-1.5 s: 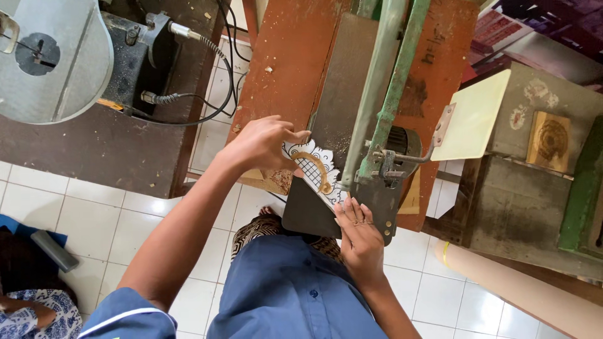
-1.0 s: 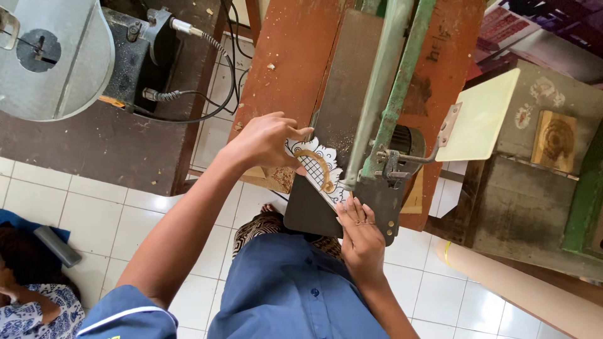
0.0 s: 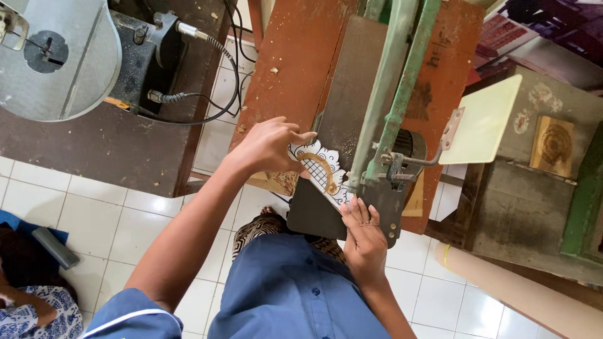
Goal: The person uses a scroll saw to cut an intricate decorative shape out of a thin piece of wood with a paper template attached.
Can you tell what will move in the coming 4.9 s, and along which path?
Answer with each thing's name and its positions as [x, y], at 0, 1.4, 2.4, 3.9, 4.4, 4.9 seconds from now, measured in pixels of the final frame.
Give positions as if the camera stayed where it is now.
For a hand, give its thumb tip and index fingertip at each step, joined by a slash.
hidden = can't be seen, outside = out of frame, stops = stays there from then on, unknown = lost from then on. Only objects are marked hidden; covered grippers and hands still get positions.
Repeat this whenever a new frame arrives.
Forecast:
left hand: [308, 179]/[312, 132] [308, 179]/[312, 134] [308, 182]/[309, 137] [305, 187]/[304, 143] stops

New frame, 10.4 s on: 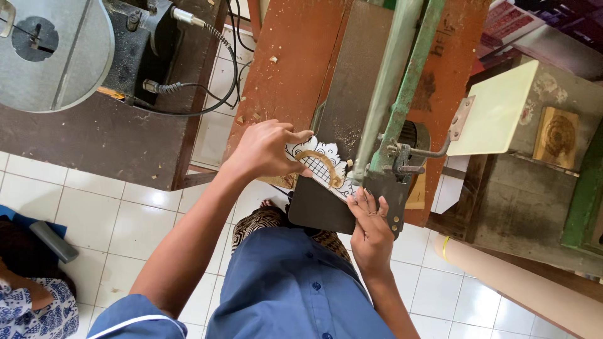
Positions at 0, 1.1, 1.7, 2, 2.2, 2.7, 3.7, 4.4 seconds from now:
left hand: [311, 177]/[307, 133] [311, 185]/[302, 146] [312, 188]/[300, 148] [312, 190]/[299, 150] [311, 189]/[299, 150] [311, 187]/[300, 147] [309, 182]/[303, 143] [309, 181]/[306, 140]
right hand: [358, 210]/[349, 196] [367, 205]/[353, 192] [370, 201]/[354, 192] [371, 201]/[356, 192] [371, 201]/[356, 192] [368, 203]/[354, 193] [364, 205]/[352, 194] [359, 210]/[349, 196]

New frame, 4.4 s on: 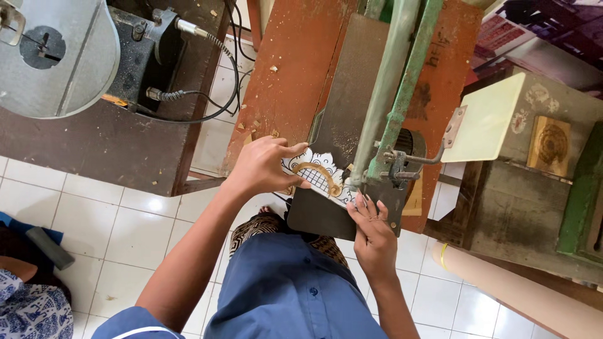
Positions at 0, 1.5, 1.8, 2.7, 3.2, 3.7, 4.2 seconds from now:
wooden piece with decorative paper template: [322, 179] [319, 196] [334, 247] [391, 312] [365, 297] [357, 296] [354, 300]
left hand: [308, 187]/[306, 148] [307, 211]/[292, 170] [306, 278]/[292, 220] unknown
right hand: [357, 216]/[347, 203] [356, 225]/[352, 214] [388, 267]/[397, 253] outside [448, 334]/[470, 331] [441, 336]/[465, 332] outside

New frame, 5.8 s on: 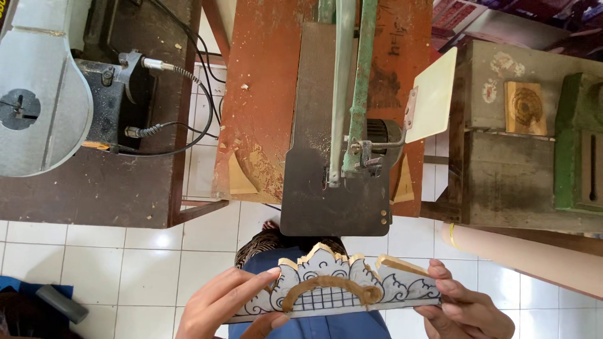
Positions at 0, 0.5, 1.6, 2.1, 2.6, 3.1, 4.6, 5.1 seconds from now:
wooden piece with decorative paper template: [335, 289] [331, 281] [302, 196] [303, 189] [301, 189] [302, 189] [304, 181] [304, 180]
left hand: [285, 307]/[279, 268] [282, 304]/[275, 262] [272, 162]/[258, 180] [273, 143]/[263, 162] [264, 152]/[257, 170] [262, 155]/[256, 170] [266, 146]/[261, 162] [267, 147]/[262, 162]
right hand: [426, 311]/[447, 305] [416, 301]/[434, 293] [335, 230]/[337, 222] [330, 230]/[332, 221] [336, 223]/[334, 213] [337, 221]/[334, 212] [338, 216]/[336, 207] [339, 214]/[337, 205]

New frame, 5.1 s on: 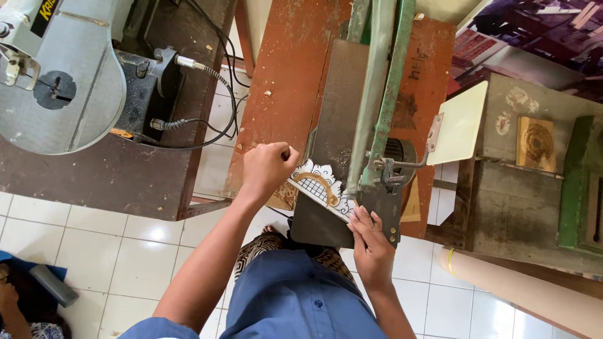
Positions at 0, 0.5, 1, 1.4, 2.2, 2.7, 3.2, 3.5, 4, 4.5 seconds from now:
left hand: [288, 153]/[282, 167] [289, 150]/[280, 162] [292, 145]/[286, 158] [296, 142]/[289, 154] [298, 140]/[293, 152] [296, 143]/[289, 155] stops

